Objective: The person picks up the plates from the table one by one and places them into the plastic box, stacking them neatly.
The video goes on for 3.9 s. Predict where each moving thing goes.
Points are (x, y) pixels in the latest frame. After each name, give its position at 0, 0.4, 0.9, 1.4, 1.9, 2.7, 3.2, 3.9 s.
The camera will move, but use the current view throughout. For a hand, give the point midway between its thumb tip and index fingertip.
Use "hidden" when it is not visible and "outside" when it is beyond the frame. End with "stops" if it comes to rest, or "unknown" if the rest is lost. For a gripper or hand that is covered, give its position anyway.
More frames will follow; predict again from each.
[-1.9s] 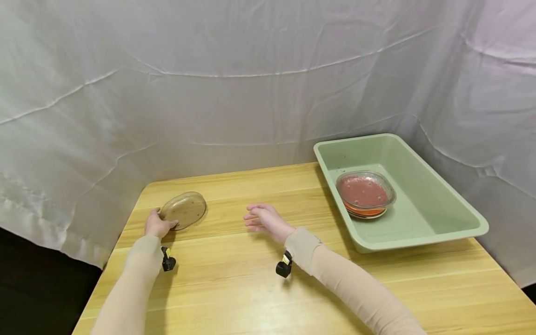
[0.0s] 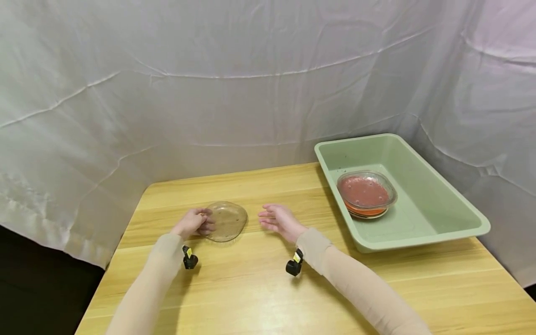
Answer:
brown translucent oval plate: (223, 221) (234, 217) (248, 205) (259, 195) (267, 192) (271, 193) (275, 195) (277, 195)
left hand: (211, 215) (223, 207) (235, 197) (245, 188) (250, 185) (253, 188) (256, 191) (259, 191)
right hand: (266, 208) (278, 205) (285, 201) (288, 193) (292, 189) (291, 185) (290, 187) (289, 191)

